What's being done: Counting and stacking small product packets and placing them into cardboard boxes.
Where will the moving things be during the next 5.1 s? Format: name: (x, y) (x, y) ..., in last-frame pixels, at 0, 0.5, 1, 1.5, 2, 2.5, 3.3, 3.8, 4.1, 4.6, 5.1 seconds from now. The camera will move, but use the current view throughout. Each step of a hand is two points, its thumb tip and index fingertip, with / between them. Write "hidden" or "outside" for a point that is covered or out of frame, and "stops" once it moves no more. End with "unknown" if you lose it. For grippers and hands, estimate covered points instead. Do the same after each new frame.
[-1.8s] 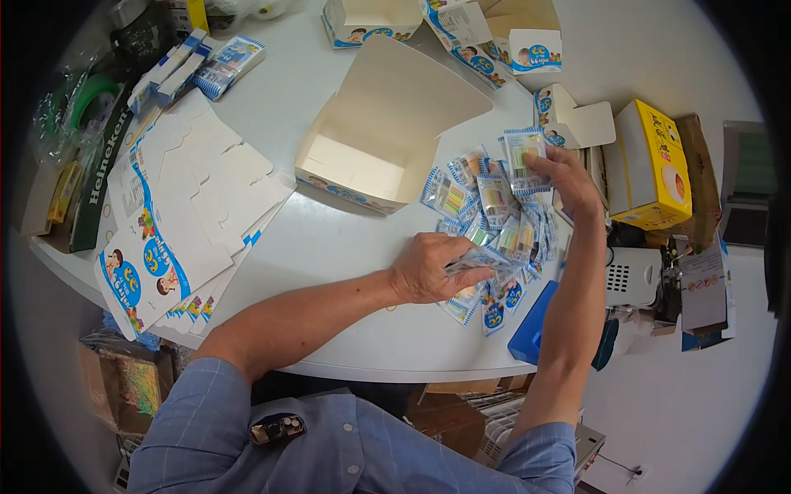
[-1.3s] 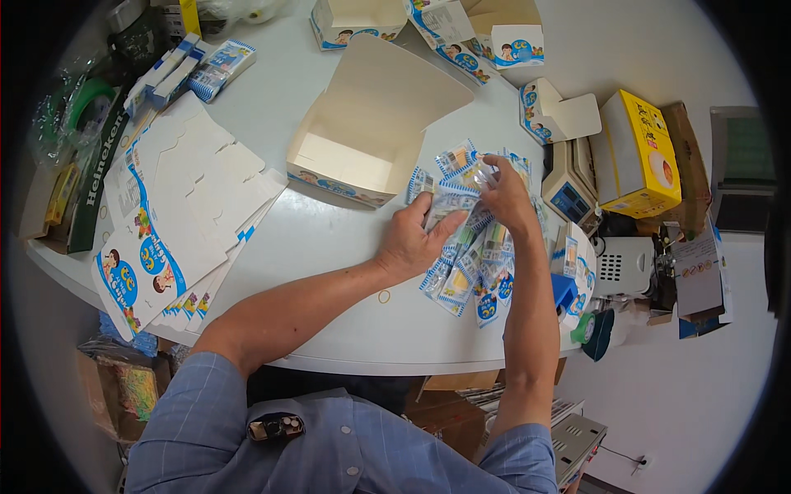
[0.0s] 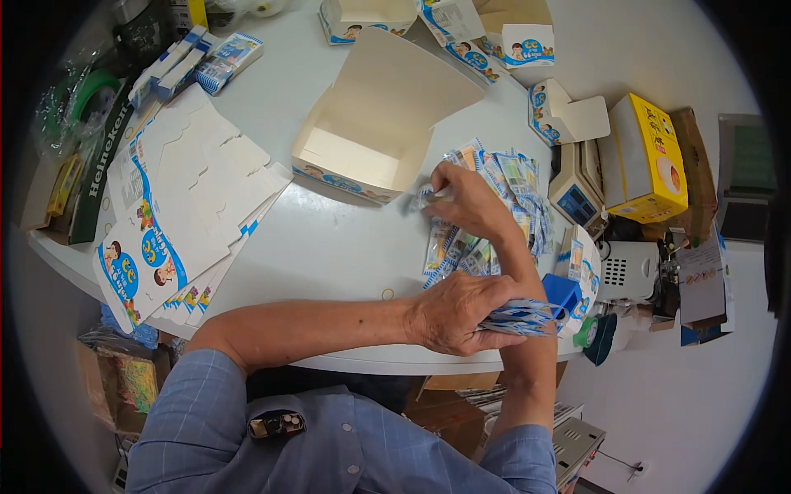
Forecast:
stack of blue-edged candy packets: (519, 319) (521, 368) (471, 374) (467, 369) (469, 370) (471, 368) (473, 342) (391, 279) (397, 284) (382, 284) (373, 298)
left hand: (515, 346)/(527, 302) (509, 383)/(529, 345) (463, 387)/(476, 362) (459, 382)/(471, 359) (460, 383)/(470, 360) (460, 382)/(472, 356) (464, 360)/(476, 330) (402, 300)/(398, 270) (392, 294)/(393, 267) (395, 318)/(382, 265) (381, 329)/(378, 277)
right hand: (437, 207)/(440, 186) (519, 227)/(514, 221) (527, 270)/(533, 250) (510, 227)/(518, 227) (487, 246)/(500, 237) (490, 233)/(494, 195) (526, 293)/(555, 262) (478, 354)/(502, 329) (405, 329)/(425, 304) (463, 292)/(473, 276) (493, 296)/(496, 285)

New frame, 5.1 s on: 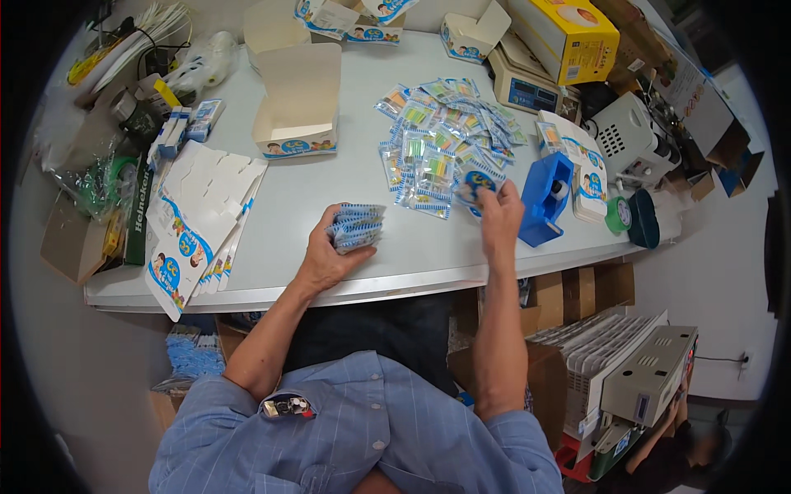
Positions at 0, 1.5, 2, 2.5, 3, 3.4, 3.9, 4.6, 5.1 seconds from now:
stack of blue-edged candy packets: (356, 226) (372, 227) stops
right hand: (471, 192)/(472, 183) (415, 187)/(441, 184) (426, 164)/(439, 160) (409, 155)/(433, 144) (454, 181)/(452, 158) (438, 211)/(433, 181) (436, 222)/(436, 190) (423, 138)/(433, 129) (421, 174)/(433, 157)

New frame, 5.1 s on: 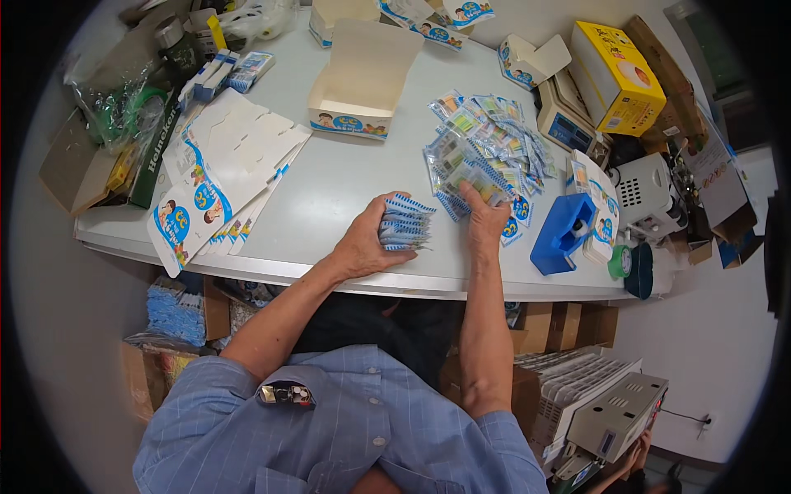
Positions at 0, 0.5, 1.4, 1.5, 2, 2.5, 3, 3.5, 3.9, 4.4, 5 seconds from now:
stack of blue-edged candy packets: (405, 222) (406, 223) (413, 223) (417, 223) (413, 225) (380, 59) (352, 87) (364, 92) (372, 96) (363, 97) (363, 97)
left hand: (413, 256)/(404, 194) (413, 256)/(399, 208) (412, 273)/(397, 180) (412, 274)/(400, 181) (420, 273)/(397, 177) (399, 108)/(378, 55) (365, 106)/(341, 83) (372, 113)/(342, 69) (376, 104)/(360, 92) (446, 168)/(427, 149) (460, 201)/(445, 156)
right hand: (463, 184)/(476, 171) (492, 189)/(505, 180) (430, 215)/(428, 191) (449, 209)/(427, 179) (458, 201)/(413, 171) (406, 201)/(406, 189) (393, 206)/(396, 194) (395, 203)/(397, 193) (428, 203)/(436, 193) (487, 194)/(500, 182) (500, 217)/(517, 209)

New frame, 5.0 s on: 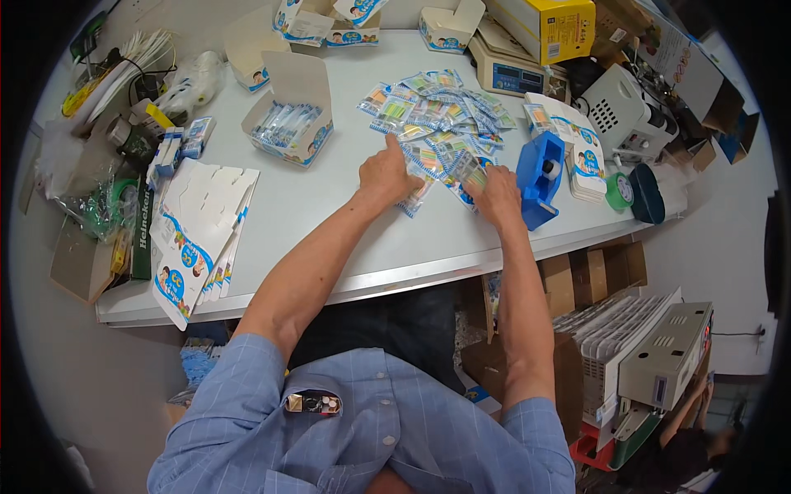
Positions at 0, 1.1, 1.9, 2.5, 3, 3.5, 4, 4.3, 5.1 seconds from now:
stack of blue-edged candy packets: (413, 188) (370, 183) (388, 189) (397, 209) (385, 207) (382, 202) stops
left hand: (419, 185)/(390, 148) (375, 171)/(377, 168) (410, 212)/(402, 186) (405, 226)/(397, 200) (398, 227)/(375, 185) (396, 218)/(379, 196) (391, 214)/(375, 197) (389, 212)/(374, 194) (393, 228)/(363, 177)
right hand: (467, 187)/(484, 173) (474, 195)/(492, 184) (382, 225)/(405, 167) (466, 170)/(463, 157) (411, 188)/(395, 188) (434, 185)/(439, 165) (441, 179)/(449, 163) (405, 157)/(420, 157) (397, 167)/(370, 193)

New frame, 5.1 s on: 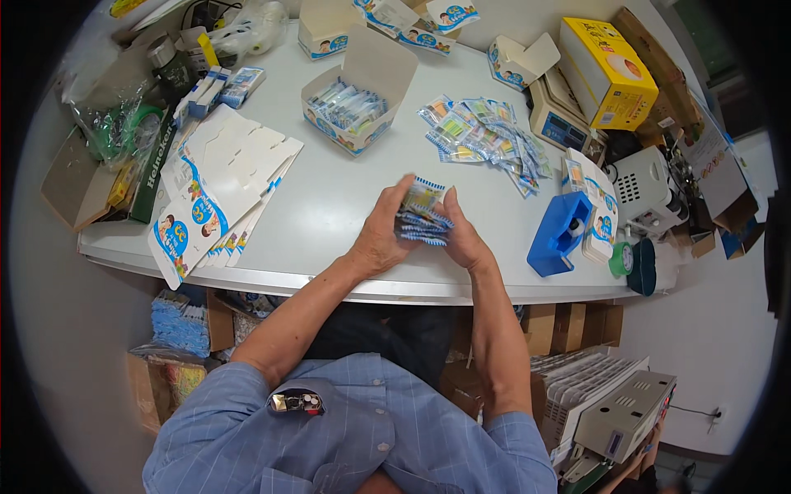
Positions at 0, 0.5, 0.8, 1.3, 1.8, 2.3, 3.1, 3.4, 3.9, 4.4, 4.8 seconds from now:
stack of blue-edged candy packets: (424, 212) (425, 221) (427, 221) (425, 218) (428, 232) (431, 221) (414, 208) (416, 229) (418, 219) (403, 219) (417, 222)
left hand: (424, 241)/(414, 184) (426, 235)/(426, 206) (426, 236)/(427, 207) (424, 236)/(426, 207) (426, 242)/(432, 216) (430, 239)/(434, 211) (421, 226)/(416, 194) (417, 244)/(422, 211) (421, 246)/(406, 189) (410, 243)/(395, 195) (413, 247)/(404, 198)
right hand: (450, 186)/(410, 200) (476, 161)/(454, 128) (466, 142)/(452, 121) (503, 144)/(496, 139) (511, 173)/(510, 161) (486, 182)/(485, 163) (515, 155)/(514, 142) (487, 176)/(483, 166) (456, 216)/(435, 194) (443, 203)/(418, 181) (462, 207)/(442, 194)

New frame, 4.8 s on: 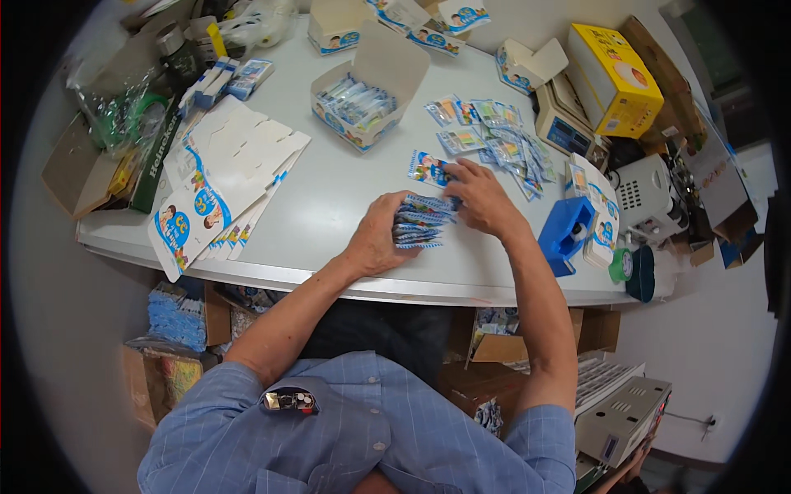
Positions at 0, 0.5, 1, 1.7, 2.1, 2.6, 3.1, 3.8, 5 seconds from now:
stack of blue-edged candy packets: (421, 221) (423, 224) (421, 229) (416, 237) (412, 230) (419, 208) (421, 216) (423, 214) (407, 213)
left hand: (416, 246)/(409, 197) (418, 249)/(411, 201) (418, 253)/(414, 205) (411, 260)/(416, 209) (417, 254)/(409, 202) (428, 250)/(399, 164) (422, 249)/(395, 169) (429, 253)/(392, 159) (415, 263)/(385, 159)
right hand: (465, 208)/(446, 194) (435, 188)/(439, 160) (469, 153)/(463, 133) (454, 112)/(439, 102) (454, 148)/(467, 130) (448, 184)/(409, 163) (478, 111)/(488, 104) (456, 180)/(421, 174) (445, 196)/(408, 177)

